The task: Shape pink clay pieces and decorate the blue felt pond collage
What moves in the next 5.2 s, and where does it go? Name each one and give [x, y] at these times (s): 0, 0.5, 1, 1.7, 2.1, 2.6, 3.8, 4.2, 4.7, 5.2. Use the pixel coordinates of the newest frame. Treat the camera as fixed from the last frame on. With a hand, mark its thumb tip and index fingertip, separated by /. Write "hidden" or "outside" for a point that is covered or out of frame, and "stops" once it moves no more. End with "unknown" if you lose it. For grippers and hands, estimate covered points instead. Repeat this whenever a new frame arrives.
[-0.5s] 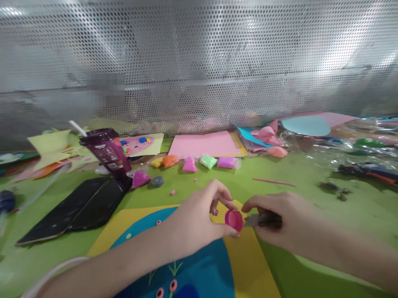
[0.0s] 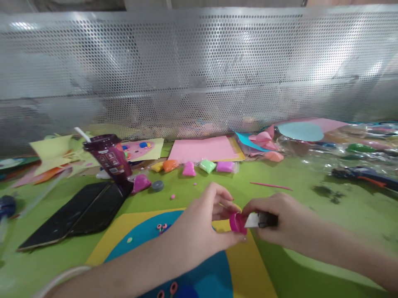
pink bottle cap: [238, 223] [244, 229] [247, 232] [247, 233] [245, 229] [227, 221] [224, 220] stops
green utility knife: [274, 220] [278, 218] [281, 218] [281, 223] [291, 211] [277, 207] [280, 220] [279, 221] [279, 223] [287, 220]
left hand: [250, 238]/[231, 206] [255, 242]/[230, 212] [256, 247]/[231, 214] [257, 247]/[232, 215] [252, 244]/[231, 211] [226, 228]/[236, 217] [224, 231]/[228, 219] [223, 230]/[228, 218] [222, 231]/[228, 218] [227, 231]/[228, 218]
right hand: [264, 227]/[244, 226] [256, 225]/[268, 230] [259, 226]/[275, 232] [258, 231]/[267, 237] [258, 213]/[258, 221] [250, 214]/[254, 222] [253, 222]/[252, 229] [251, 221]/[250, 228] [253, 224]/[250, 230] [256, 218]/[256, 226]

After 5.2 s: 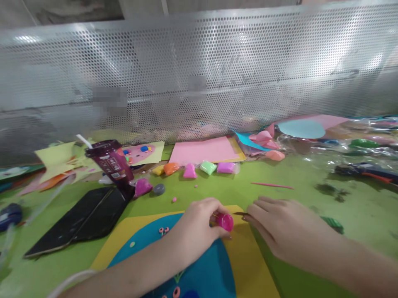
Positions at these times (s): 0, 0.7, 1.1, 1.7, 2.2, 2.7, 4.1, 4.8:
pink bottle cap: [225, 221] [215, 203] [212, 192] [213, 194] [211, 192] stops
green utility knife: [289, 220] [271, 207] [264, 202] [256, 191] [256, 192] [258, 192] [259, 196] [259, 196]
left hand: [228, 232]/[229, 219] [222, 207]/[220, 202] [214, 197]/[219, 186] [211, 195]/[222, 189] [207, 196]/[221, 188] [210, 194]/[219, 186] [213, 195]/[215, 186] [213, 197]/[216, 188]
right hand: [258, 218]/[257, 227] [255, 207]/[243, 208] [250, 207]/[238, 204] [242, 199]/[228, 197] [244, 199]/[231, 197] [242, 201]/[232, 199] [245, 201]/[233, 201] [244, 203]/[233, 202]

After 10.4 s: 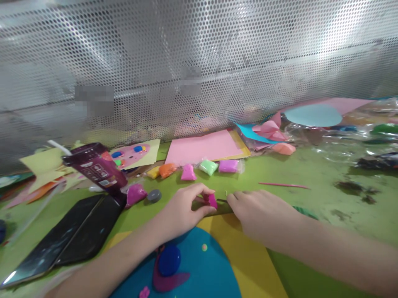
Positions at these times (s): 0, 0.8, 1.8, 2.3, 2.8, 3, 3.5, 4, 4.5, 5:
green utility knife: [271, 208] [274, 214] [296, 202] [292, 204] stops
right hand: [255, 212]/[242, 215] [249, 216]/[238, 219] [259, 195]/[236, 184] [336, 263]/[280, 240] unknown

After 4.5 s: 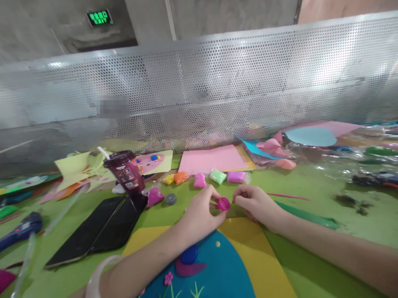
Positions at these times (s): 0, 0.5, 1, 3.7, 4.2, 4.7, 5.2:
pink bottle cap: [224, 204] [224, 204] [223, 202] [193, 188] [193, 189] [200, 195] [215, 215]
left hand: [224, 210]/[222, 203] [226, 210]/[225, 201] [218, 206]/[228, 198] [193, 196]/[190, 185] [193, 199]/[191, 188] [198, 199]/[202, 184] [216, 221]/[215, 206]
right hand: [228, 194]/[232, 202] [228, 196]/[229, 202] [228, 202]/[228, 207] [227, 268]/[212, 274] [249, 284]/[244, 297] unknown

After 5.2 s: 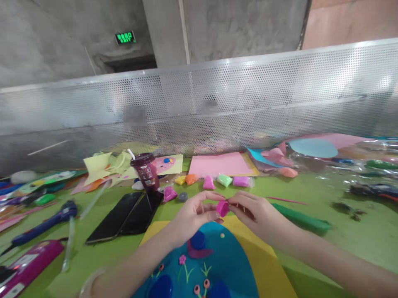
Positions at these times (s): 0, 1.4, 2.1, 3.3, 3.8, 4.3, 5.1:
left hand: [224, 212]/[223, 201] [224, 220]/[229, 206] [228, 225]/[230, 207] [226, 219]/[220, 204] [222, 207]/[217, 195] [222, 209]/[216, 196] [220, 208]/[218, 198]
right hand: [233, 204]/[226, 208] [232, 215]/[233, 227] [227, 213]/[232, 228] [228, 212]/[229, 222] unknown

